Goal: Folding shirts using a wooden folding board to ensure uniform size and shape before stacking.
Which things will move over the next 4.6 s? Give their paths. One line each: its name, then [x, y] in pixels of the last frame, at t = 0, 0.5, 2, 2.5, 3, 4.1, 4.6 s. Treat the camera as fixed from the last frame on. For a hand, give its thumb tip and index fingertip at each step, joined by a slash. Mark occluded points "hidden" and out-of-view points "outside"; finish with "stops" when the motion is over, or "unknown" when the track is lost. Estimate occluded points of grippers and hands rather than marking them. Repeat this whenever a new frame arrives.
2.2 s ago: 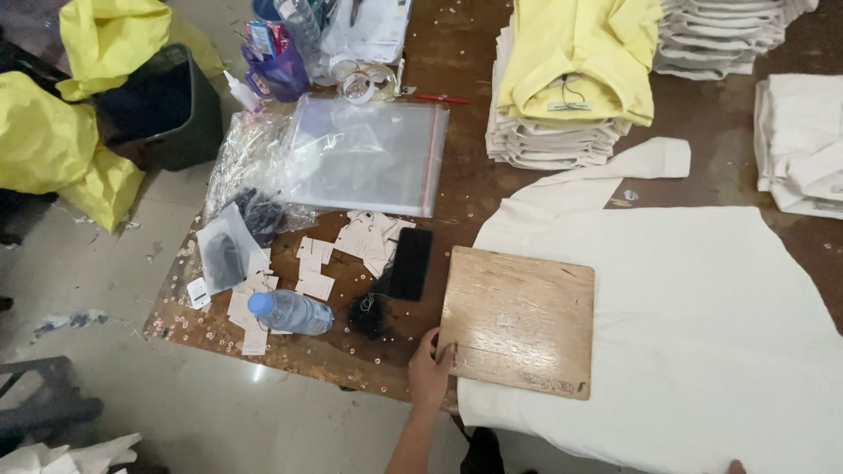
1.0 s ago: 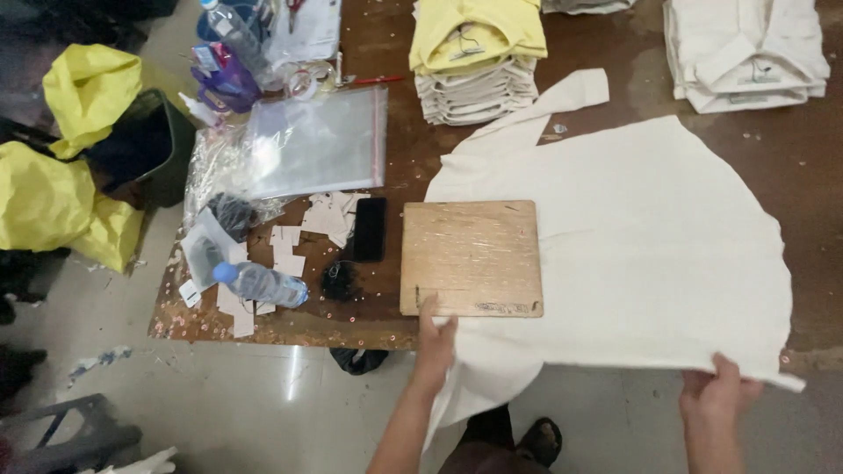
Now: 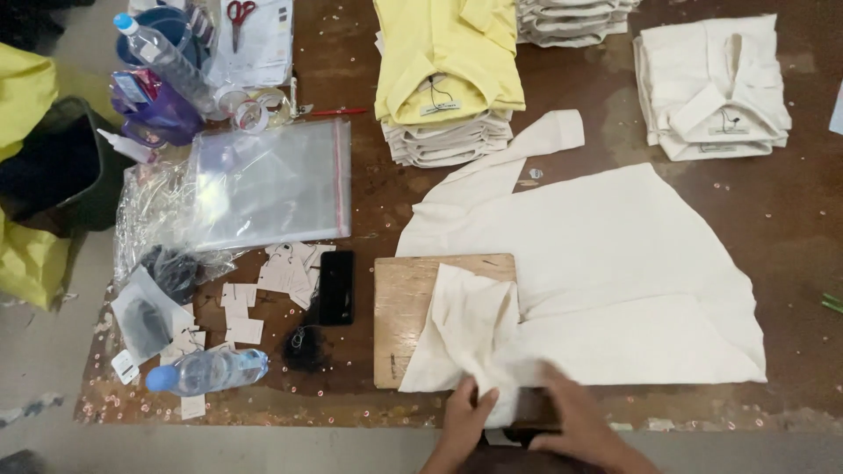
cream long-sleeved shirt: [580, 283] [585, 276] [552, 301] [564, 307] [549, 316] [569, 319] [545, 319]
left hand: [496, 389]/[486, 398] [453, 356]/[447, 334] [442, 314]/[437, 298] [437, 332]/[454, 330] [444, 354]/[431, 328] [756, 391]/[731, 344] [652, 376]/[645, 366]
right hand: [526, 447]/[536, 367] [653, 293]/[635, 291] [536, 195]/[520, 181] unknown

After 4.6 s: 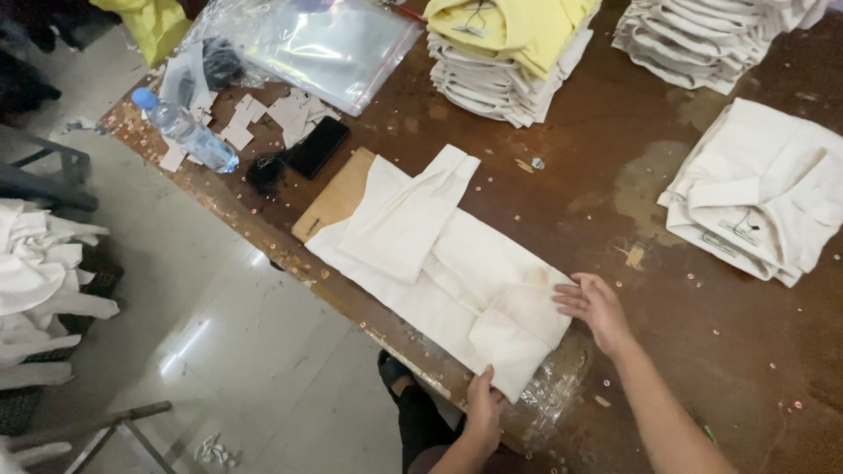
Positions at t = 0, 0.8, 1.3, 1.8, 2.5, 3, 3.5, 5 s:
wooden folding board: [358, 215] [358, 215] [358, 215] [371, 202] [434, 270] [500, 260] [574, 249] [571, 261]
cream long-sleeved shirt: [445, 270] [384, 222] [339, 201] [319, 167] [370, 229] [390, 215] [387, 221] [355, 153]
left hand: [492, 369]/[498, 364] [402, 292]/[410, 280] [302, 240]/[301, 254] [278, 248]/[284, 240] [342, 291]/[340, 288] [387, 277]/[397, 278] [382, 279]/[387, 287] [280, 91]/[282, 92]
right hand: [580, 285]/[571, 284] [435, 241]/[441, 243] [369, 160]/[376, 155] [389, 174]/[389, 161] [431, 270]/[437, 270] unknown

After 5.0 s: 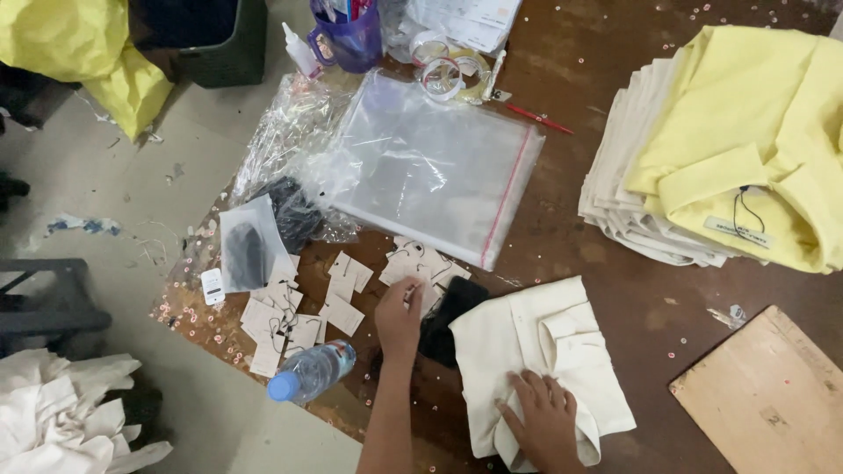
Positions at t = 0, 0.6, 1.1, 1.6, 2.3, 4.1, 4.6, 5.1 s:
cream long-sleeved shirt: [540, 369] [586, 409] [586, 409] [558, 363] [594, 419] [625, 473] outside [630, 473]
paper hang tag with black string: [414, 290] [520, 457] [509, 459] [538, 456] [571, 453] outside outside outside
left hand: [417, 291]/[415, 285] [543, 449]/[549, 421] [540, 460]/[540, 438] [481, 328]/[461, 292] [551, 459]/[564, 444] outside outside outside
right hand: [503, 409]/[513, 377] [533, 446]/[532, 439] [584, 447]/[569, 453] [535, 369]/[531, 378] [603, 417]/[595, 427] unknown

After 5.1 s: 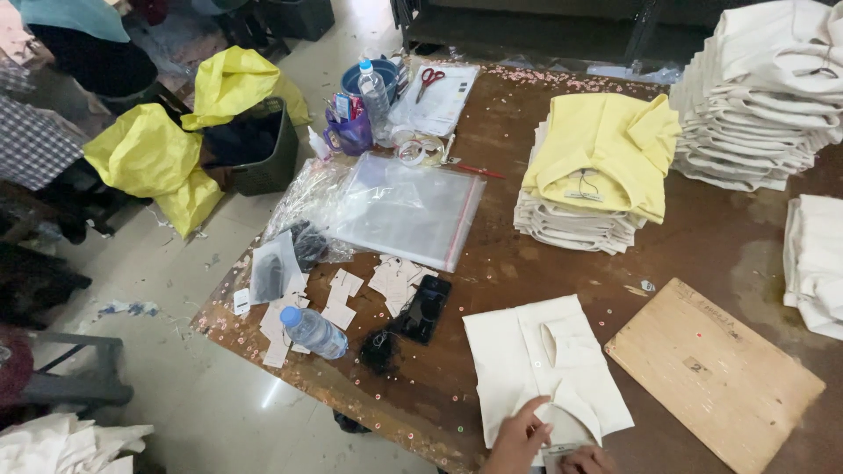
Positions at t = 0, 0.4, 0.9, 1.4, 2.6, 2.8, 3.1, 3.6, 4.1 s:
cream long-sleeved shirt: [544, 373] [543, 370] [543, 369] [544, 370] [544, 373] [542, 367] [537, 323] [538, 335] [551, 412]
paper hang tag with black string: [547, 456] [552, 459] [553, 460] [553, 470] [552, 434] hidden hidden hidden hidden
left hand: [550, 424]/[549, 397] [550, 441]/[556, 407] [550, 437]/[555, 405] [559, 442]/[563, 431] [540, 471]/[541, 441] [507, 452]/[527, 426] [498, 396]/[511, 372] [509, 417]/[514, 387] [516, 436]/[476, 416]
right hand: [565, 459]/[563, 465] [557, 443]/[553, 441] [559, 440]/[552, 437] [567, 454]/[572, 461] [570, 438]/[565, 426] [582, 432]/[586, 407] [569, 400]/[568, 363] [571, 418]/[570, 380] [600, 418]/[616, 415]

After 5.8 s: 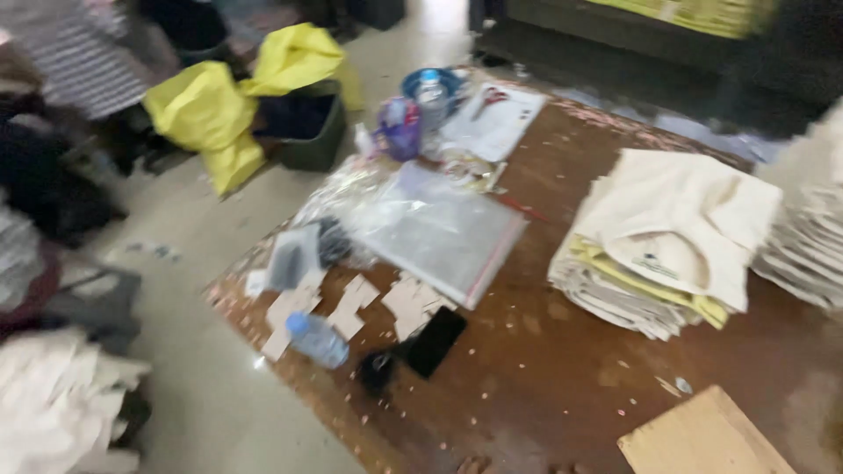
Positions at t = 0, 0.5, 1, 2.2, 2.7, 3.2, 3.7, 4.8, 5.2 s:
cream long-sleeved shirt: hidden outside outside outside outside outside outside outside [682, 469]
left hand: [512, 435]/[501, 405] outside outside outside outside outside [461, 461]/[461, 436] outside outside/[733, 468]

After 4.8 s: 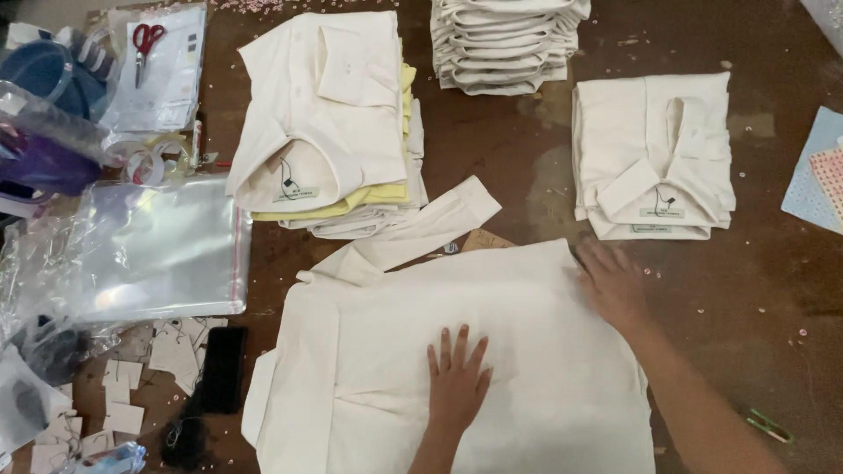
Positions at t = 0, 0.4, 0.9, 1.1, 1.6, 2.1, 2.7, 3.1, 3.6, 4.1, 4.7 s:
wooden folding board: [487, 242] [487, 242] [487, 242] [482, 240] [551, 266] [551, 294] [288, 438] stops
cream long-sleeved shirt: [454, 362] [453, 355] [450, 350] [450, 358] [449, 387] [444, 399] [458, 398] [458, 398] [458, 398] [461, 407] [450, 405]
left hand: [486, 368]/[483, 338] [492, 359]/[486, 328] [493, 355]/[488, 329] [499, 383]/[494, 356] [498, 409]/[484, 374] outside/[320, 457] outside/[220, 457] [231, 471]/[234, 456] outside outside outside/[240, 434]
right hand: [579, 272]/[582, 253] [660, 275]/[697, 270] [611, 264]/[628, 251] [591, 284]/[600, 290] [630, 285]/[635, 288] [581, 363]/[584, 364] [337, 381]/[357, 348] outside outside outside outside

